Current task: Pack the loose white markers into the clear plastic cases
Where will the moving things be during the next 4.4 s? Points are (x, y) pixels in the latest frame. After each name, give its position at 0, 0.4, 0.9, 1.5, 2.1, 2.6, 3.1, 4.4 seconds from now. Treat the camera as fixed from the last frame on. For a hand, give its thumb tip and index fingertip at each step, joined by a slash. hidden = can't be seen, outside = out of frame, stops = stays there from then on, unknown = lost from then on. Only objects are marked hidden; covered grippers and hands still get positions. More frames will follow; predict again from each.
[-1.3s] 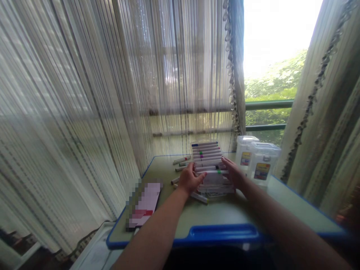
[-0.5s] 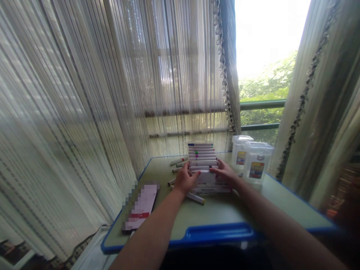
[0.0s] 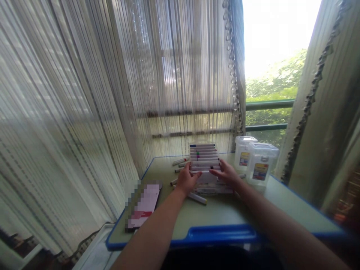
clear plastic tray with a row of white markers: (205, 161) (204, 161) (203, 156) (205, 157) (206, 161) (214, 157) (217, 155) (217, 156)
left hand: (201, 172)/(194, 163) (201, 172)/(194, 164) (198, 168)/(192, 162) (201, 170)/(194, 163) (202, 170)/(194, 166) (193, 166)/(195, 169) (187, 157)/(191, 155) (197, 173)/(197, 174)
right hand: (209, 171)/(211, 162) (209, 170)/(212, 162) (209, 170)/(210, 158) (213, 170)/(216, 155) (214, 169)/(214, 161) (221, 164)/(222, 155) (223, 161)/(226, 153) (224, 163)/(226, 153)

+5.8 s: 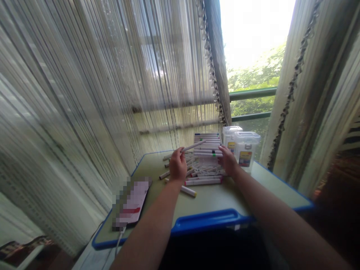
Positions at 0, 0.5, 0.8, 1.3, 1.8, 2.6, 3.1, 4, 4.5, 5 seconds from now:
white marker: (193, 146) (202, 157) (205, 159) (205, 160) (206, 159) (203, 160) (202, 160) hidden hidden hidden
left hand: (183, 152)/(184, 148) (194, 161)/(197, 157) (195, 160)/(196, 160) (190, 154)/(191, 155) (198, 159)/(199, 160) (196, 158)/(196, 160) (196, 158)/(195, 159) (194, 154)/(197, 160) (183, 169)/(183, 169) (181, 168)/(177, 169)
right hand: (218, 146)/(216, 146) (216, 148)/(214, 146) (216, 147)/(214, 146) (216, 148)/(215, 145) (217, 148)/(215, 146) (211, 157)/(211, 148) (209, 159)/(210, 148) (217, 146)/(217, 144) unknown

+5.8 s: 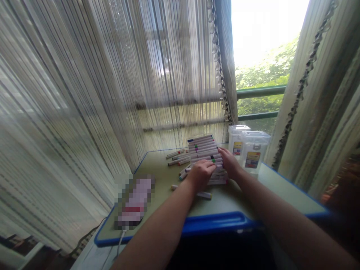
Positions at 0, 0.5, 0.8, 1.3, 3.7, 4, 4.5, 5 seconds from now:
clear plastic tray with a row of white markers: (204, 151) (211, 149) (213, 148) (215, 144) (205, 151) (197, 149) (184, 147) (184, 145)
left hand: (215, 170)/(217, 168) (185, 155)/(189, 151) (179, 163)/(182, 163) (206, 171)/(202, 173) (186, 148)/(199, 151) (181, 148)/(188, 150) (171, 148)/(177, 148) (170, 147)/(176, 144)
right hand: (217, 149)/(215, 148) (224, 146)/(222, 146) (227, 146)/(224, 144) (229, 144)/(227, 145) (220, 148)/(216, 147) (215, 153)/(210, 156) (216, 163)/(212, 162) (226, 161)/(220, 161)

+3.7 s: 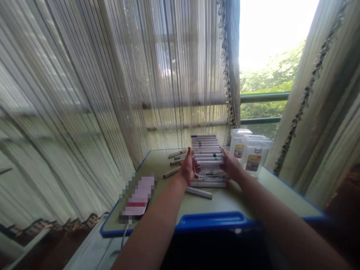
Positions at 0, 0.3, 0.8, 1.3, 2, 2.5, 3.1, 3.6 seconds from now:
clear plastic tray with a row of white markers: (208, 152) (200, 150) (188, 147) (188, 145) (188, 146) (190, 147) (193, 148) hidden
left hand: (190, 148)/(203, 152) (185, 148)/(191, 150) (175, 148)/(181, 148) (174, 146)/(180, 143) (174, 146)/(181, 144) (175, 146)/(182, 144) (179, 146)/(186, 145) unknown
right hand: (222, 150)/(219, 149) (218, 154)/(213, 157) (218, 165)/(214, 163) (228, 163)/(221, 163) (220, 166)/(214, 162) (219, 167)/(215, 168) (218, 168)/(214, 171) (219, 164)/(215, 163)

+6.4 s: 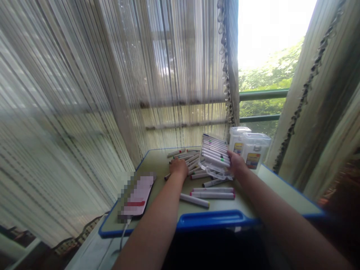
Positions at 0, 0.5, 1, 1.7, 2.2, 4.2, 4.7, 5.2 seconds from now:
clear plastic tray with a row of white markers: hidden hidden (214, 153) (210, 157) hidden (208, 157) (209, 157) (209, 154)
white marker with red band: (177, 153) (177, 153) (177, 153) (177, 153) (177, 153) (177, 153) (176, 151) (188, 151)
left hand: (187, 158)/(187, 162) (188, 163)/(185, 161) (187, 160)/(184, 160) (186, 158)/(186, 154) (186, 158)/(186, 155) (178, 156)/(176, 157) (171, 152)/(171, 153) (193, 149)/(193, 151)

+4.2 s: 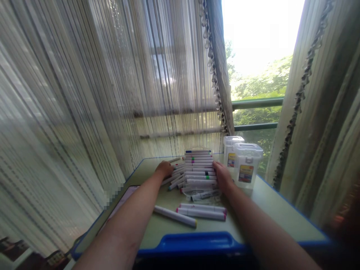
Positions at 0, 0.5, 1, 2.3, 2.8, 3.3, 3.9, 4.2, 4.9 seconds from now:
clear plastic tray with a row of white markers: (200, 170) (201, 169) (201, 166) (195, 166) (196, 166) (198, 166) (206, 161) (205, 164) (202, 165)
white marker with red band: (174, 160) (172, 161) (181, 162) (185, 163) (179, 161) (180, 161) (168, 161) (201, 169) (208, 182)
left hand: (171, 167)/(170, 168) (164, 163)/(164, 164) (182, 161)/(183, 163) (185, 165)/(185, 165) (179, 162)/(180, 162) (178, 162)/(180, 164) (165, 159)/(168, 162) (193, 175)/(196, 170) (201, 183)/(202, 181)
right hand: (211, 162)/(208, 163) (213, 162)/(209, 162) (212, 160)/(209, 161) (196, 173)/(198, 167) (199, 170)/(203, 160) (205, 162)/(206, 159) (215, 157)/(215, 156) (214, 158)/(214, 158) (213, 159)/(211, 158)

